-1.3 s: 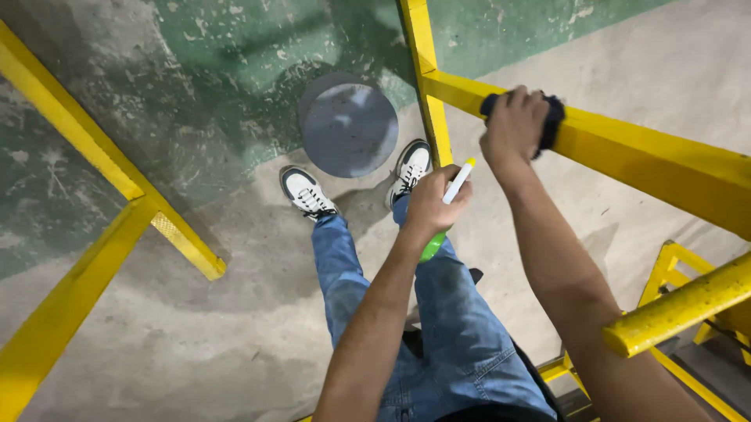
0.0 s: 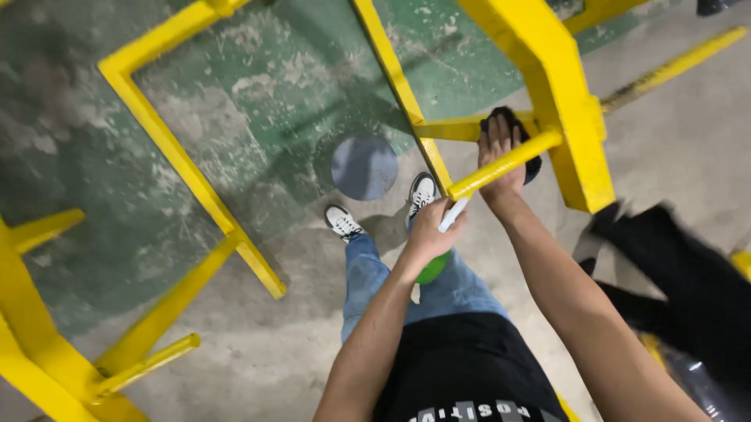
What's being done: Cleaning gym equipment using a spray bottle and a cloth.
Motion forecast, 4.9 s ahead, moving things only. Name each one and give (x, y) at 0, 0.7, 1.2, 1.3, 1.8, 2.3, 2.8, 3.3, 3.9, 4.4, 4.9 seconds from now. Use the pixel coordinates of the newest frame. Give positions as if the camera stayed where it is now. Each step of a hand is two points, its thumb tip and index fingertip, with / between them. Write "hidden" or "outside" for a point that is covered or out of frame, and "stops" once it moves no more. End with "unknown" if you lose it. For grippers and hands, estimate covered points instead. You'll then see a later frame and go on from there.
green spray bottle with white nozzle: (440, 244) (503, 265) (548, 259) (549, 258) (574, 315) (574, 361) (602, 292) (667, 219) (665, 211) (671, 229) (667, 203)
dark blue cloth: (514, 141) (584, 159) (584, 143) (593, 177) (568, 134) (563, 178) (579, 192) (580, 111) (657, 76) (670, 73) (637, 92)
left hand: (462, 213)/(462, 206) (539, 232)/(535, 222) (575, 215)/(570, 206) (577, 214)/(571, 204) (599, 273)/(592, 259) (593, 325)/(589, 311) (625, 251)/(616, 238) (681, 164)/(657, 158) (684, 158)/(665, 150) (687, 183)/(674, 175) (670, 157)/(654, 149)
right hand: (483, 151)/(486, 127) (561, 188)/(594, 140) (560, 182)/(562, 132) (565, 212)/(569, 168) (559, 157)/(552, 113) (564, 201)/(559, 158) (587, 218)/(570, 193) (589, 94)/(581, 95) (655, 69)/(635, 64) (673, 87)/(669, 53) (639, 107)/(622, 84)

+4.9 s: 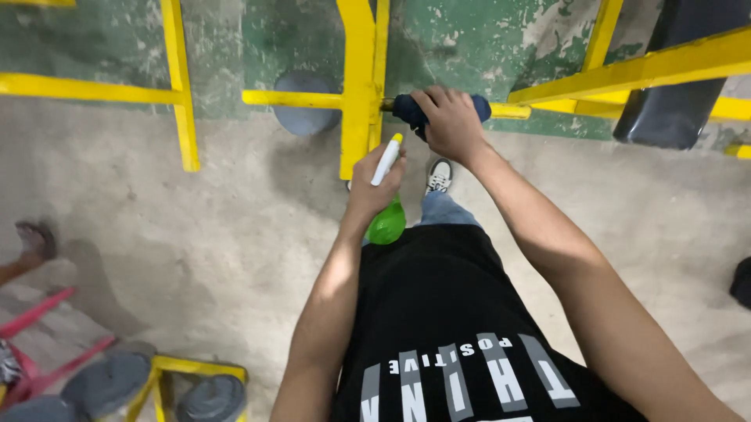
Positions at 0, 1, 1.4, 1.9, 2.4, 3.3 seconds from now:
green spray bottle with white nozzle: (386, 197) (401, 178) (394, 172) (397, 176) (400, 177) (392, 266)
dark blue cloth: (429, 111) (367, 104) (368, 112) (370, 116) (374, 108) (385, 188)
left hand: (402, 160)/(402, 153) (400, 153)/(392, 138) (393, 150)/(389, 142) (396, 157)/(393, 151) (404, 155)/(398, 148) (367, 246)/(359, 242)
right hand: (428, 125)/(419, 97) (366, 114)/(365, 92) (367, 121)/(366, 99) (370, 122)/(368, 95) (365, 130)/(370, 104) (377, 183)/(365, 177)

